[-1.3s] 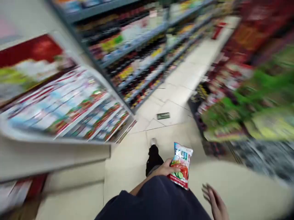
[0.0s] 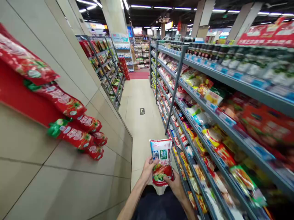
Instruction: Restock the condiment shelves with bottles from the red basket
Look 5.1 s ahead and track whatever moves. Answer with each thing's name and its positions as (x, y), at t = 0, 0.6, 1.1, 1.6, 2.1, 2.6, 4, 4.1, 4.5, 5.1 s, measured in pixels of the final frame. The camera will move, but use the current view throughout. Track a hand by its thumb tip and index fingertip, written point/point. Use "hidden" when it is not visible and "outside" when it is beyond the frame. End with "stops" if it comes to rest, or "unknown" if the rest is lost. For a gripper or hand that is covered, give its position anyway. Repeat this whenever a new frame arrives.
red, white and blue seasoning packet: (162, 162) (143, 89) (139, 80) (134, 76) (130, 77) (130, 74) (133, 74) (131, 74) (127, 73) (127, 71)
left hand: (158, 160)/(158, 156) (141, 85)/(143, 88) (139, 77)/(139, 80) (134, 74)/(136, 77) (129, 74)/(132, 77) (129, 72)/(132, 76) (130, 72)/(132, 76) (129, 72)/(130, 76) (126, 72)/(127, 75) (126, 71)/(128, 73)
right hand: (163, 178)/(164, 170) (145, 95)/(147, 97) (141, 81)/(141, 84) (133, 76)/(135, 79) (128, 76)/(130, 79) (129, 73)/(131, 76) (132, 73)/(133, 76) (130, 73)/(131, 76) (126, 71)/(127, 74) (124, 70)/(128, 72)

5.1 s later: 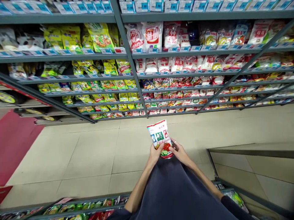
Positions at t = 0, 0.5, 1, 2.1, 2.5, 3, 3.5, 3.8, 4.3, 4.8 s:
red, white and blue seasoning packet: (161, 139) (155, 118) (154, 104) (155, 115) (157, 117) (159, 117) (164, 117) (166, 119) (166, 110) (166, 103)
left hand: (163, 142)/(162, 139) (156, 117)/(153, 117) (153, 103)/(152, 102) (153, 112)/(154, 112) (149, 99)/(150, 97) (146, 99)/(149, 97) (147, 101)/(148, 100) (153, 109)/(155, 108) (160, 110)/(162, 110) (162, 108)/(164, 105)
right hand: (169, 147)/(167, 137) (158, 123)/(158, 119) (154, 106)/(157, 103) (154, 120)/(158, 114) (157, 121)/(160, 117) (158, 122)/(162, 117) (162, 122)/(166, 119) (164, 124)/(168, 120) (162, 115)/(169, 111) (164, 108)/(172, 104)

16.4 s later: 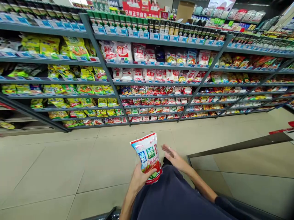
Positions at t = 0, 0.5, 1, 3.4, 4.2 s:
red, white and blue seasoning packet: (148, 158) (155, 152) (151, 154) (158, 124) (141, 130)
left hand: (156, 167)/(151, 159) (150, 155)/(149, 154) (147, 158)/(143, 159) (147, 144)/(143, 143) (139, 129)/(142, 130)
right hand: (164, 159)/(160, 156) (158, 159)/(159, 150) (154, 161)/(155, 152) (160, 124)/(159, 127) (144, 129)/(143, 132)

